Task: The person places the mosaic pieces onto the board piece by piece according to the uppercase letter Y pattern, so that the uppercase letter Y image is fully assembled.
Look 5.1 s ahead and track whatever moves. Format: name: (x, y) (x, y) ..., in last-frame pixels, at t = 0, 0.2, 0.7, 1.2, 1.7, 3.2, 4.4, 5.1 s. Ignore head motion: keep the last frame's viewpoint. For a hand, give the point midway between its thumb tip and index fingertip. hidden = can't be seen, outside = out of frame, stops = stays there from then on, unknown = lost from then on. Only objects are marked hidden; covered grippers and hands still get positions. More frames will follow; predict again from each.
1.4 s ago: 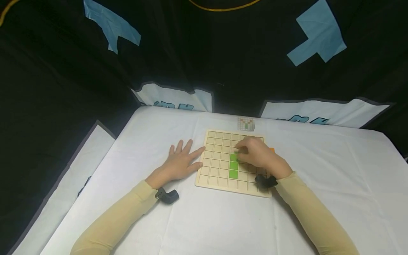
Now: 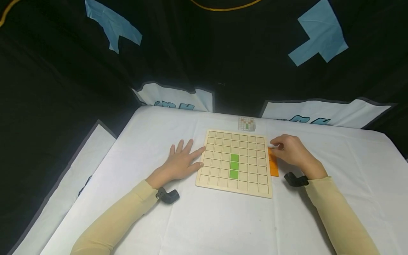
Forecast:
orange square mosaic tile: (271, 152) (271, 152) (271, 151) (271, 151) (271, 150) (270, 148) (242, 140) (227, 146)
right hand: (264, 147) (265, 148) (263, 149) (264, 149) (263, 150) (261, 147) (237, 144) (221, 148)

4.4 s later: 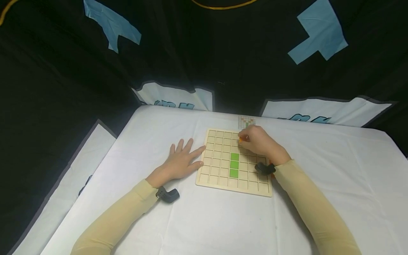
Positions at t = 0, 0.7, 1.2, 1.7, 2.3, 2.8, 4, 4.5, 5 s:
orange square mosaic tile: (242, 139) (227, 145) (226, 148) stops
right hand: (237, 143) (221, 147) (222, 149) (221, 149) (220, 149) (223, 150) (251, 147) (263, 153) (267, 156)

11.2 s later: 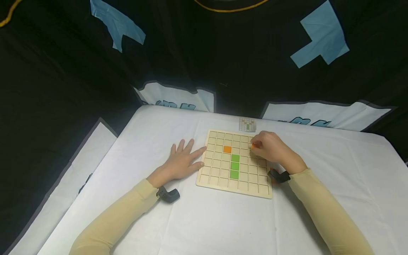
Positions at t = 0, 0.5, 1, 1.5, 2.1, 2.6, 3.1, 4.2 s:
orange square mosaic tile: (254, 145) (239, 137) (226, 136) (221, 137) (219, 139) stops
right hand: (248, 149) (233, 142) (220, 141) (214, 141) stops

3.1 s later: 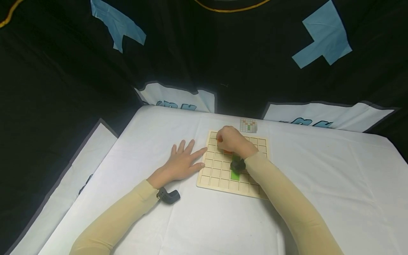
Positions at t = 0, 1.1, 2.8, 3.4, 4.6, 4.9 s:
right hand: (215, 144) (215, 144) (268, 158) (272, 168) (268, 171) (269, 171)

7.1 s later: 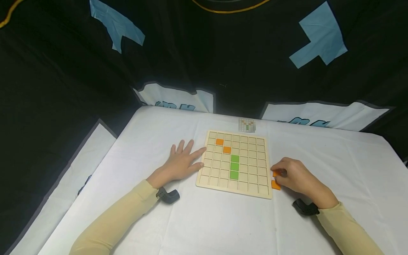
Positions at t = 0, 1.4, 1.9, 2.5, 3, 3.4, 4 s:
orange square mosaic tile: (276, 173) (277, 171) (273, 164) (256, 155) (247, 153) (245, 153) (243, 152)
right hand: (268, 173) (269, 170) (266, 163) (249, 155) (241, 152) (239, 152) (237, 151)

